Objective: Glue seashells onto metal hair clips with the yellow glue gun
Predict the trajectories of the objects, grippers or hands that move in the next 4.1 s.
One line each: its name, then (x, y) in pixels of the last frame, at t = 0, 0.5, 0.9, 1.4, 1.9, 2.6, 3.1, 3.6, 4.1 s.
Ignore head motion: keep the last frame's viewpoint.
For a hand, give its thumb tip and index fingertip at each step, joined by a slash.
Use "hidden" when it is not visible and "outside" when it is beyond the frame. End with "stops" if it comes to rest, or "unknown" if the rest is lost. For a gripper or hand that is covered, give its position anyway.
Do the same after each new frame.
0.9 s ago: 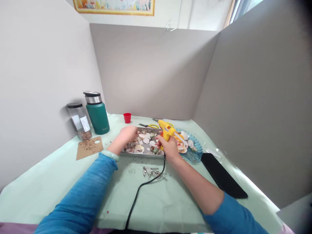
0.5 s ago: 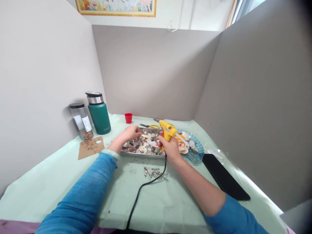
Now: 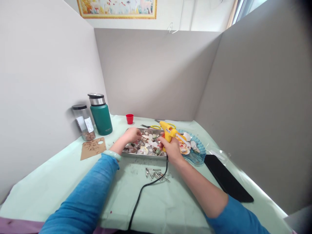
yellow hot glue gun: (169, 131) (168, 131) (166, 131) (164, 132) (161, 134) (159, 135) stops
left hand: (142, 140)/(143, 139) (145, 129)/(143, 129) (145, 136)/(144, 134) (143, 132)/(144, 129) (143, 131)/(143, 129) (143, 129)/(141, 127) (144, 129)/(141, 128) stops
right hand: (159, 138)/(162, 134) (159, 138)/(161, 134) (158, 139)/(160, 135) (157, 139)/(158, 136) (154, 141)/(155, 138) (152, 143)/(153, 141) stops

